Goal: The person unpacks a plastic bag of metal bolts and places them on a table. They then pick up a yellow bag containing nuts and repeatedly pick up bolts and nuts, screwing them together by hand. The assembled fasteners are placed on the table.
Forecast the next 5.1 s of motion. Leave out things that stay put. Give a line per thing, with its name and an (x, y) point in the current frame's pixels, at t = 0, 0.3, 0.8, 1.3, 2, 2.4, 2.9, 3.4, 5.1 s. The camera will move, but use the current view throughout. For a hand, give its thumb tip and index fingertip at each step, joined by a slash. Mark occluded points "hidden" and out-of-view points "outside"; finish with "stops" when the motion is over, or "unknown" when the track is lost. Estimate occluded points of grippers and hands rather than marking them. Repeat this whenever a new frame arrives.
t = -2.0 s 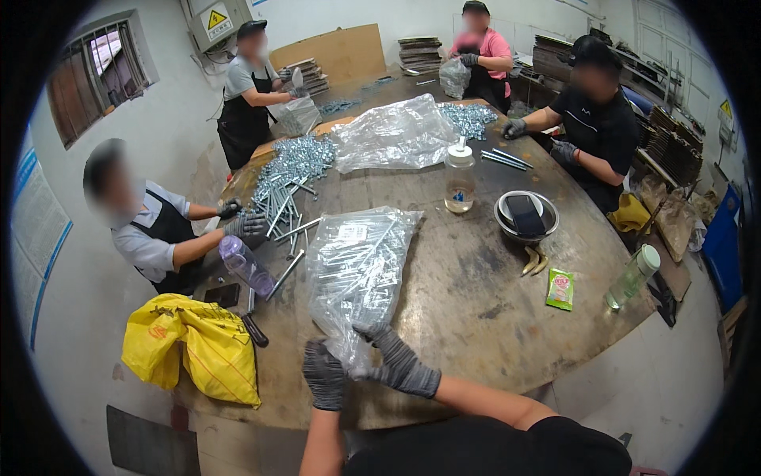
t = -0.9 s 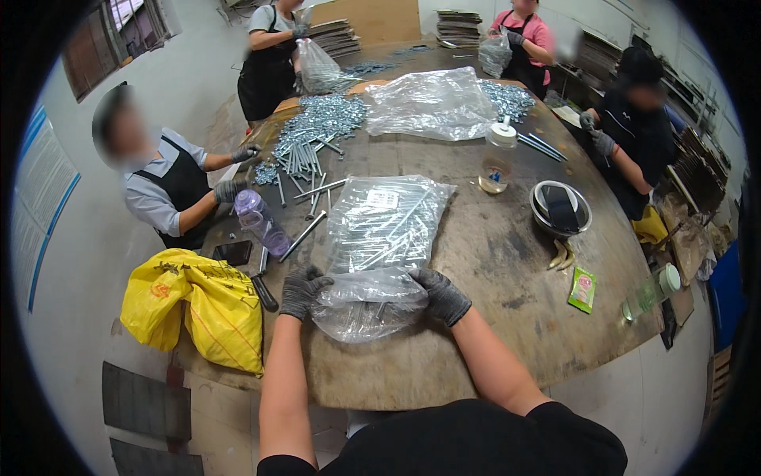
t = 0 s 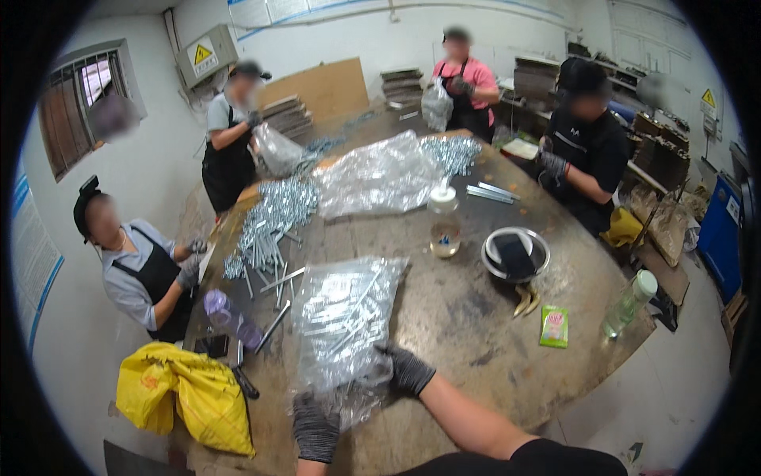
left hand: (334, 409)/(313, 394) (306, 389)/(292, 383) (282, 373)/(283, 368) (278, 373)/(272, 366) (291, 382)/(282, 382) (290, 380)/(285, 381) (332, 419)/(315, 409) (331, 426)/(322, 422) (308, 402)/(301, 398)
right hand: (372, 346)/(363, 348) (371, 354)/(358, 355) (345, 386)/(351, 363) (382, 373)/(388, 363) (373, 404)/(382, 388) (354, 412)/(344, 396) (342, 391)/(333, 378) (345, 404)/(341, 396) (357, 381)/(359, 380)

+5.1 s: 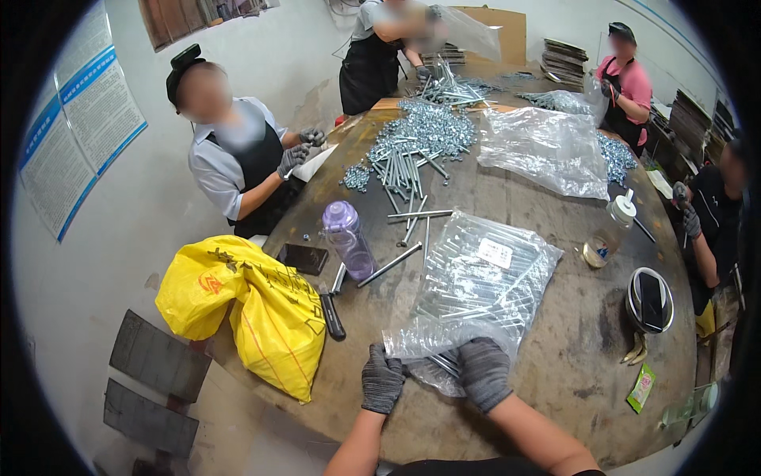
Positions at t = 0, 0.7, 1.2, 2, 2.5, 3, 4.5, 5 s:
clear plastic bag with white label: (476, 294) (477, 290) (476, 304) (468, 299) (469, 298) (499, 326) (499, 328) (517, 278)
bunch of long metal bolts: (483, 281) (483, 281) (483, 281) (474, 291) (476, 292) (501, 330) (500, 339) (514, 292)
left hand: (394, 357)/(387, 349) (374, 314)/(370, 309) (382, 345)/(365, 341) (481, 357)/(450, 345) (468, 354)/(455, 338) (462, 285)/(468, 276) (452, 395)/(455, 393) (439, 262)/(441, 276)
right hand: (463, 359)/(463, 358) (476, 398)/(473, 393) (676, 424)/(680, 416) (493, 220)/(505, 226) (510, 232)/(512, 241) (545, 371)/(541, 375) (553, 384)/(550, 386) (570, 298)/(575, 287)

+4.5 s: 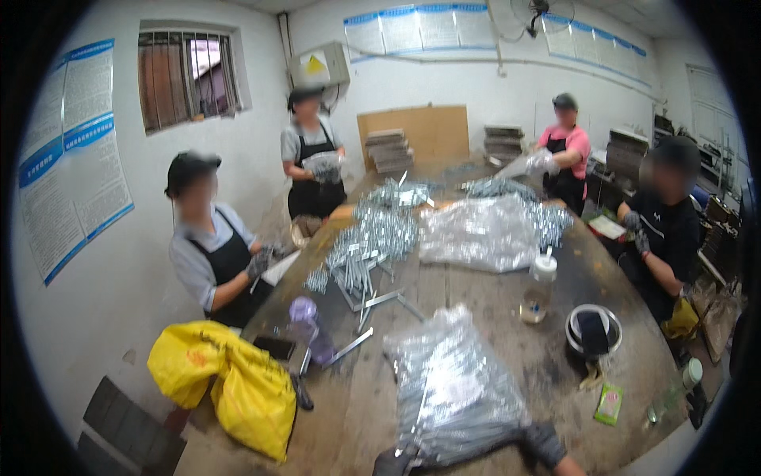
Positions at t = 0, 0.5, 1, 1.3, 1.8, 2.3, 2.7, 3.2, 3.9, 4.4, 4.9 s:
clear plastic bag with white label: (452, 390) (446, 341) (434, 400) (433, 399) (412, 459) (415, 450) (415, 413) (427, 324) (433, 328) (427, 414) (435, 345)
bunch of long metal bolts: (453, 399) (446, 352) (434, 389) (435, 380) (421, 400) (425, 379) (426, 358) (424, 361) (423, 360) (432, 353) (422, 353)
left hand: (414, 448)/(418, 448) (382, 338)/(385, 349) outside (334, 421)/(341, 432) outside outside/(367, 463) (408, 455)/(399, 433) (404, 338)/(386, 325) (411, 335)/(395, 326) (393, 428)/(388, 410) (382, 369)/(373, 356)
right hand: (519, 429)/(518, 432) (498, 348)/(503, 339) (502, 455)/(502, 475) (521, 407)/(520, 390) outside outside/(452, 462) (412, 439)/(419, 414) (430, 307)/(443, 302) (435, 313)/(453, 312) (450, 421)/(449, 407) (447, 362)/(445, 358)

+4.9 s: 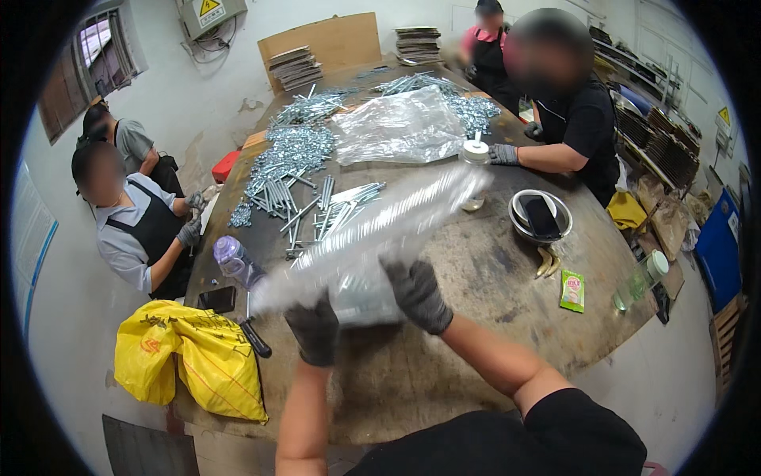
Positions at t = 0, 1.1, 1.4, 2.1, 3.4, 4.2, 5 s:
clear plastic bag with white label: (369, 252) (361, 199) (360, 204) (324, 87) (325, 87) (538, 128) (613, 383)
bunch of long metal bolts: (359, 264) (364, 305) (370, 304) (302, 262) (298, 256) (351, 270) (357, 288)
left hand: (320, 292)/(308, 280) (356, 333)/(308, 323) (340, 275)/(318, 262) (263, 115)/(241, 90) (234, 46)/(225, 61) (388, 378)/(392, 360) (398, 435)/(412, 422)
right hand: (385, 268)/(383, 264) (376, 211)/(375, 210) (368, 176)/(369, 175) (369, 39)/(359, 1) (372, 46)/(351, 14) (578, 90)/(574, 87) (646, 383)/(650, 374)

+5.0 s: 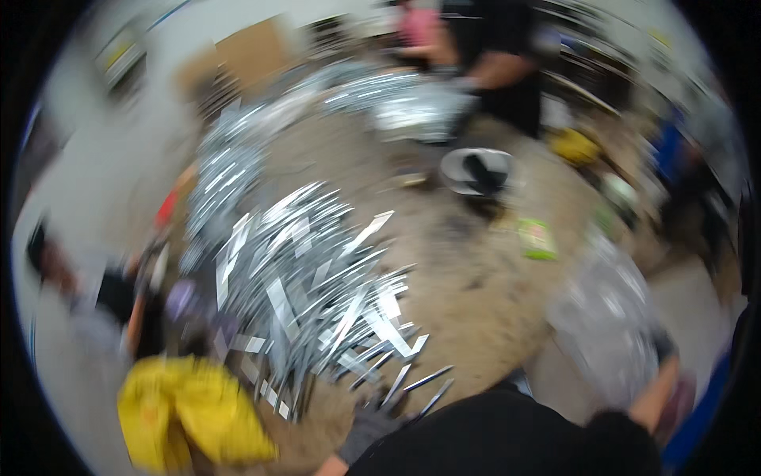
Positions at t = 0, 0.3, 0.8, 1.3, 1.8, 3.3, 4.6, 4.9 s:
bunch of long metal bolts: (319, 295) (299, 299) (283, 305) (295, 293) (310, 286) (306, 281) (296, 283) (298, 285)
yellow woven sack: (190, 413) (190, 413) (190, 413) (193, 411) (161, 433) (248, 423) (195, 395) (195, 395)
left hand: (405, 427)/(415, 411) (415, 409)/(418, 397) (327, 362)/(313, 337) (173, 380)/(162, 384) (125, 443)/(122, 425) outside/(120, 450) (349, 389)/(292, 367) (370, 349)/(322, 334)
right hand: (641, 311)/(642, 301) (626, 259)/(636, 244) (384, 372)/(369, 359) (377, 369)/(359, 363) (367, 370)/(352, 362) (421, 422)/(383, 385) (279, 345)/(273, 337) (314, 323)/(309, 315)

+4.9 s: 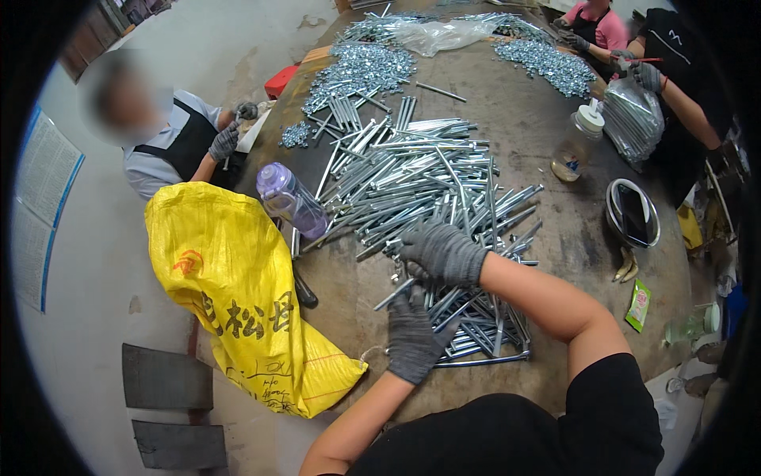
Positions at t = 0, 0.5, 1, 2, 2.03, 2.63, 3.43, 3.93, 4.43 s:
bunch of long metal bolts: (428, 226) (464, 238) (490, 244) (460, 242) stops
yellow woven sack: (241, 297) (241, 297) (246, 304) (255, 318) (254, 309) (252, 294) (297, 306) (311, 309) (300, 290)
left hand: (455, 321)/(416, 284) (468, 332)/(450, 293) (459, 312)/(473, 277) (303, 364)/(261, 363) (283, 364)/(241, 364) (240, 330)/(224, 319) (235, 382)/(237, 367) (210, 343)/(211, 335) (182, 292)/(176, 287)
right hand: (415, 269)/(413, 257) (523, 313)/(538, 277) (516, 337)/(532, 315) (444, 400)/(437, 385) (424, 395)/(418, 377) (304, 360)/(309, 330) (305, 392)/(298, 377) (285, 371)/(274, 368) (394, 226)/(413, 203)

